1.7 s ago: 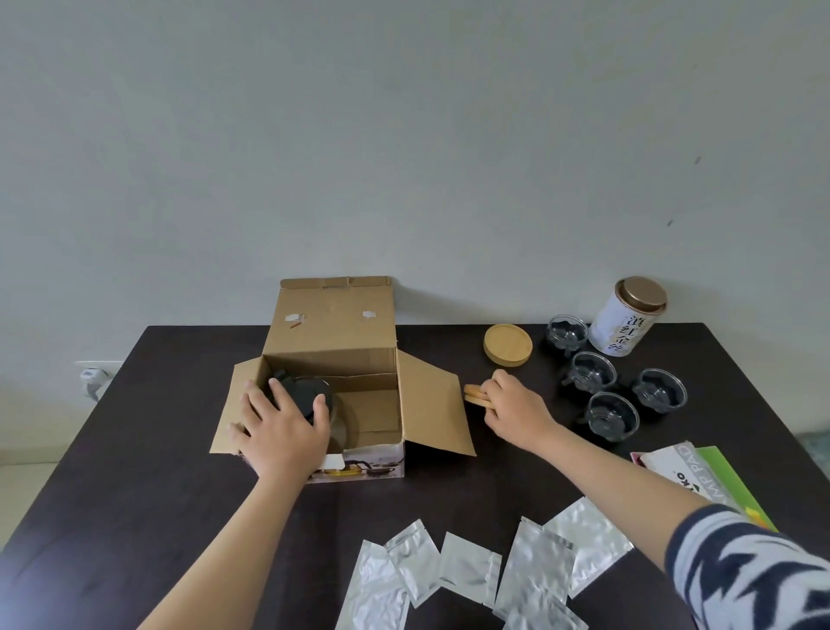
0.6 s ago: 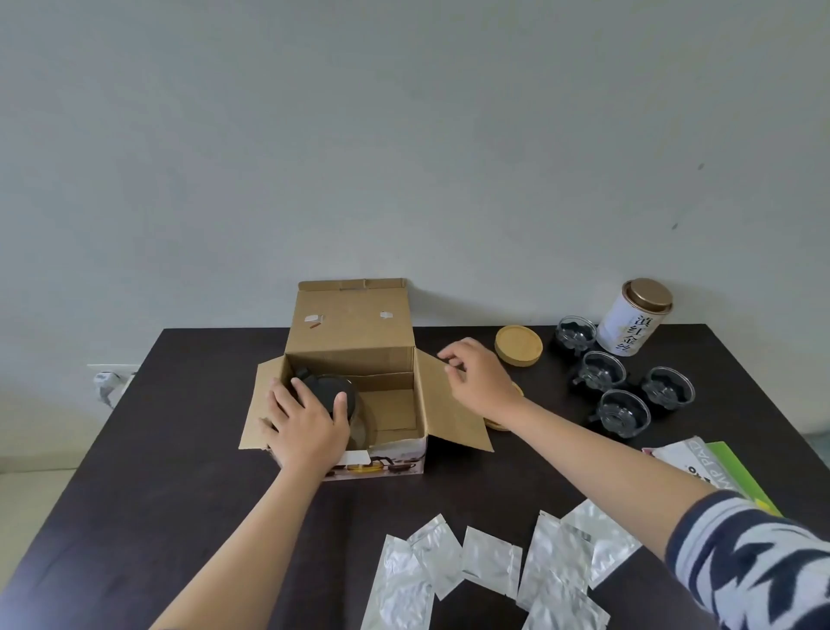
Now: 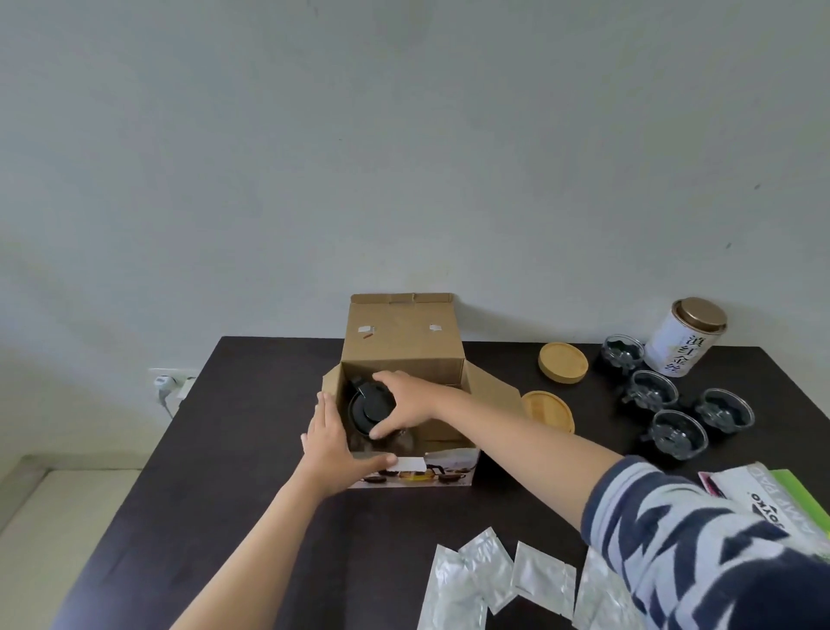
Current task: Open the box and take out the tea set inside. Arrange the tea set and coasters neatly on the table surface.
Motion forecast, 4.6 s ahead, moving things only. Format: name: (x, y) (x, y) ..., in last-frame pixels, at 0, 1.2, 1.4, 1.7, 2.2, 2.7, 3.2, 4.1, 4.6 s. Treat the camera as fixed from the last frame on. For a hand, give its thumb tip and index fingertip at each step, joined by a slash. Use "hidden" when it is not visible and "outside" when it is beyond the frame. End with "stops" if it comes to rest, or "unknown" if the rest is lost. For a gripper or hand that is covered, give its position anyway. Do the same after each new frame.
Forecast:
red cardboard tea set box: (409, 426) (406, 425) (408, 422) (397, 419) (365, 414) (359, 417) (356, 415) (342, 420) (344, 424)
glass teapot with black lid: (373, 413) (448, 362) (480, 356) (499, 361) (488, 359) (485, 369) stops
left hand: (398, 454)/(330, 386) (396, 436)/(341, 378) (355, 415)/(338, 368) (324, 431)/(318, 370) (292, 428)/(286, 370) (284, 431)/(276, 372) (304, 400)/(269, 383) (243, 413)/(238, 393) (290, 434)/(281, 410)
right hand: (371, 434)/(376, 371) (442, 358)/(445, 312) (476, 348)/(484, 307) (488, 353)/(499, 319) (467, 356)/(493, 323) (465, 364)/(496, 330) (435, 409)/(468, 403) (447, 438)/(454, 434) (415, 403)/(424, 388)

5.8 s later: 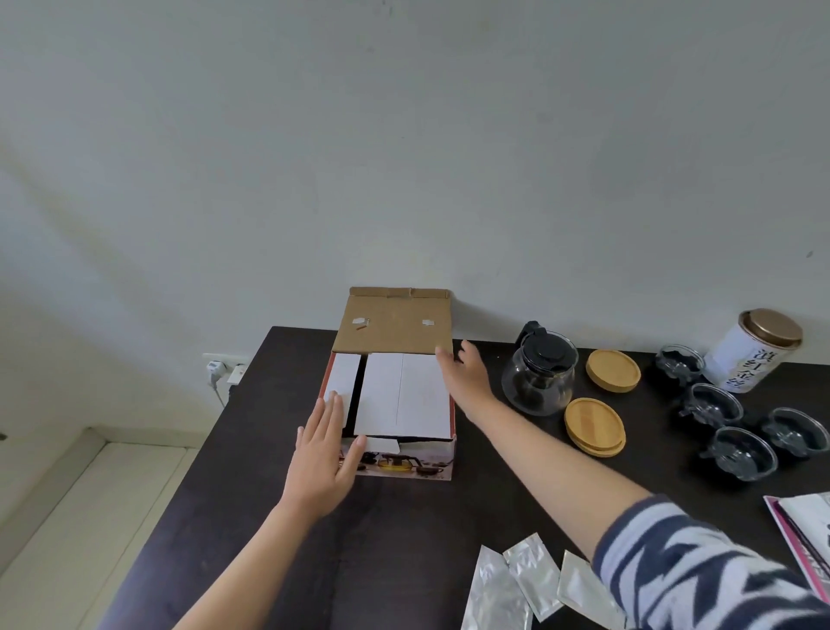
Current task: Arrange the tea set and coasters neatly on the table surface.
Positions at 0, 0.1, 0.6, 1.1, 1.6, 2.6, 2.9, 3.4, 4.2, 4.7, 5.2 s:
left hand: (360, 436)/(337, 390) (362, 436)/(336, 391) (359, 427)/(313, 384) (334, 425)/(312, 394) (328, 433)/(327, 397) (327, 421)/(310, 401) (331, 420)/(311, 401) (334, 426)/(322, 412) (362, 431)/(346, 401) (364, 430)/(348, 400) (366, 414)/(341, 407)
right hand: (435, 348)/(459, 343) (438, 331)/(452, 341) (467, 317)/(438, 332) (432, 415)/(442, 386) (433, 427)/(435, 395) (436, 431)/(443, 395) (434, 432)/(445, 394) (434, 425)/(439, 400) (404, 455)/(400, 442) (398, 434)/(437, 386) (406, 422)/(459, 389)

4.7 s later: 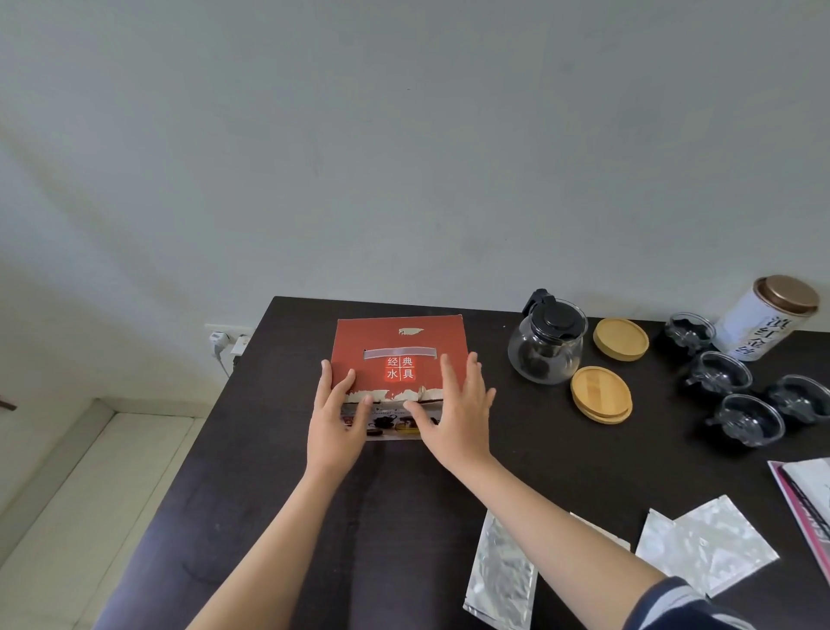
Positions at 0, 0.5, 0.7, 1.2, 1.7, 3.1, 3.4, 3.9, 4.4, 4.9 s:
red cardboard tea set box: (399, 377) (404, 366) (419, 337) (427, 306) stops
round bamboo coaster: (602, 391) (602, 391) (602, 391) (602, 391) (602, 391) (600, 389) (607, 386) (659, 392) (665, 407) (665, 405)
left hand: (371, 398)/(354, 369) (372, 382)/(347, 375) (388, 350)/(366, 344) (400, 312)/(373, 309) (399, 321)/(363, 330) (554, 433)/(513, 392) stops
right hand: (406, 402)/(444, 355) (413, 390)/(466, 357) (428, 356)/(475, 330) (435, 319)/(477, 300) (444, 330)/(494, 308) (578, 411)/(609, 384) (586, 409)/(617, 375) (634, 419)/(663, 369) (655, 444)/(659, 384) (643, 434)/(662, 380)

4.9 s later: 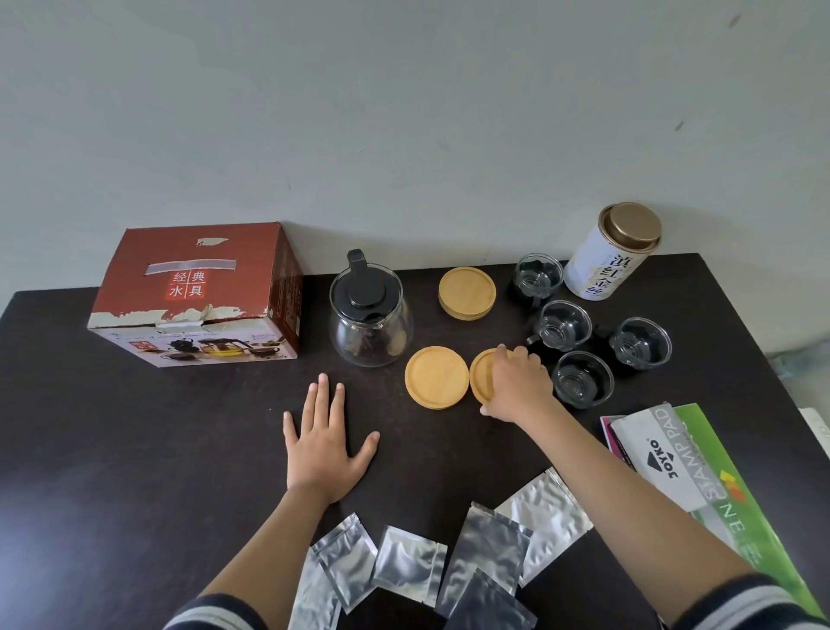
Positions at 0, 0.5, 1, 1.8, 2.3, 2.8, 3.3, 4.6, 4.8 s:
glass teapot with black lid: (370, 312) (370, 312) (368, 304) (341, 303) stops
round bamboo coaster: (467, 291) (467, 291) (467, 291) (467, 291) (467, 291) (460, 288) (439, 290) (476, 299) (482, 299)
round bamboo coaster: (467, 301) (467, 301) (467, 301) (467, 301) (467, 301) (459, 300) (436, 301) (420, 301) (420, 301)
left hand: (375, 429)/(338, 385) (377, 428)/(337, 384) (380, 346)/(323, 300) (350, 346)/(295, 320) (401, 404)/(362, 374) (402, 407)/(364, 374) (403, 409)/(365, 375) (426, 418)/(364, 373) (426, 417)/(364, 374)
right hand: (480, 409)/(505, 340) (453, 405)/(473, 338) (373, 333)/(394, 282) (367, 334)/(392, 283) (478, 407)/(486, 371) (440, 309)/(470, 265) (421, 319)/(445, 271) (475, 335)/(470, 273) (477, 309)/(482, 253)

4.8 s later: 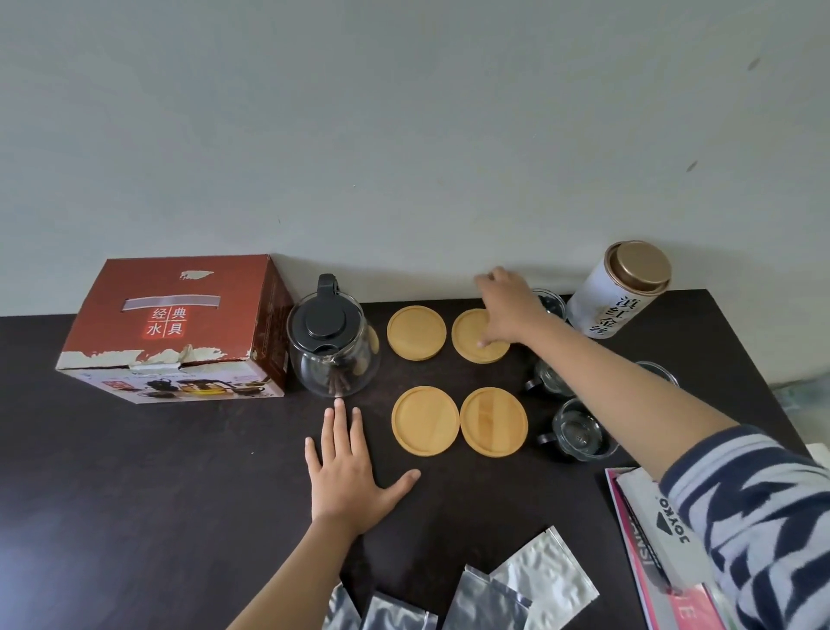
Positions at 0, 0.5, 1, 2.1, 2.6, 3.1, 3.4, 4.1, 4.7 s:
glass cup with black handle: (549, 307) (535, 314) (453, 305) (416, 323) stops
glass cup with black handle: (552, 377) (552, 377) (552, 377) (552, 377) (557, 356) (487, 325) stops
glass cup with black handle: (582, 431) (582, 431) (582, 431) (582, 431) (582, 431) (582, 431) (582, 431) (578, 434) (489, 419)
right hand: (476, 347)/(481, 288) (519, 330)/(537, 295) (435, 317)/(453, 283) (532, 355)/(563, 315) (533, 358)/(557, 344) (483, 345)/(491, 313) (475, 346)/(485, 309) (558, 464)/(569, 382) (508, 446)/(471, 374)

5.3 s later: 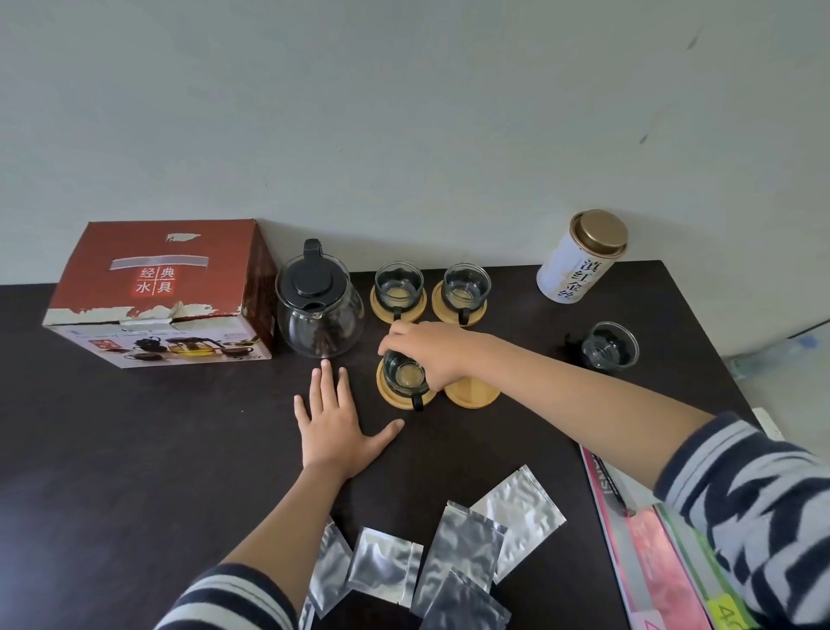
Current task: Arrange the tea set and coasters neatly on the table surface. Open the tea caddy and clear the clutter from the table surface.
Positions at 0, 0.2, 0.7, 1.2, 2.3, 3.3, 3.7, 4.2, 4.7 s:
glass cup with black handle: (608, 348) (608, 348) (608, 348) (610, 346) (479, 371) stops
left hand: (401, 417)/(338, 367) (401, 417)/(338, 368) (401, 419)/(339, 370) (401, 418)/(339, 369) (401, 418)/(339, 369) (399, 421)/(333, 368) (489, 373)/(434, 326) (604, 302)/(545, 263) (594, 284)/(550, 250)
right hand: (437, 377)/(386, 352) (445, 382)/(384, 340) (578, 352)/(614, 314) (586, 356)/(599, 317) (507, 383)/(452, 369) (522, 383)/(455, 349) (585, 324)/(557, 288) (632, 244)/(629, 224) (584, 236)/(596, 212)

